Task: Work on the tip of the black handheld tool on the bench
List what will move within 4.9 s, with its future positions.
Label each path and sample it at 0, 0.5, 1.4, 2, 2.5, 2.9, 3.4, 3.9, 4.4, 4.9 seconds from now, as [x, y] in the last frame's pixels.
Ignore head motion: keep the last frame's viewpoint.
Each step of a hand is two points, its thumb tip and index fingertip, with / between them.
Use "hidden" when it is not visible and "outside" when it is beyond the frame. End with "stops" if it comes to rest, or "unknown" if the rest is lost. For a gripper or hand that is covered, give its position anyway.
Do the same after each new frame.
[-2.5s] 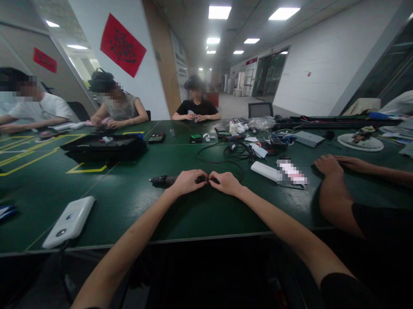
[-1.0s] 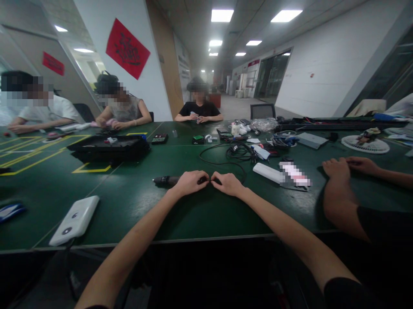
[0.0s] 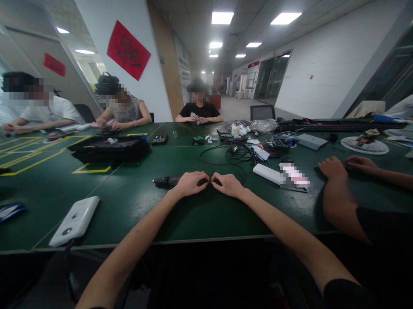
black corded electric screwdriver: [181, 181] [181, 181] [181, 181] [181, 181] [165, 178] [151, 178] [144, 177] [164, 175] [186, 177] [186, 176]
left hand: [208, 183]/[209, 181] [209, 184]/[208, 180] [207, 183]/[209, 181] [208, 183]/[208, 179] [192, 174]/[191, 172] [179, 167]/[178, 166] [171, 166]/[169, 165] [188, 170]/[187, 169] [210, 182]/[211, 178] [209, 179]/[211, 176]
right hand: [213, 183]/[213, 180] [213, 183]/[213, 180] [213, 183]/[213, 180] [215, 179]/[214, 177] [220, 174]/[221, 174] [220, 174]/[220, 175] [219, 175]/[220, 175] [221, 174]/[219, 173] [219, 177]/[220, 177] [218, 174]/[217, 172]

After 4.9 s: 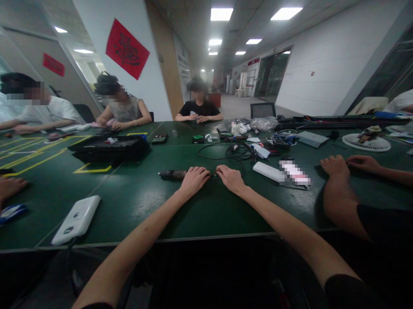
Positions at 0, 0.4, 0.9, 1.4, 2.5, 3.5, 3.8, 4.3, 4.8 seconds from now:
right hand: [218, 172]/[217, 171] [215, 179]/[213, 176] [216, 178]/[215, 177] [217, 176]/[216, 174] [217, 178]/[216, 176] [217, 181]/[217, 179] stops

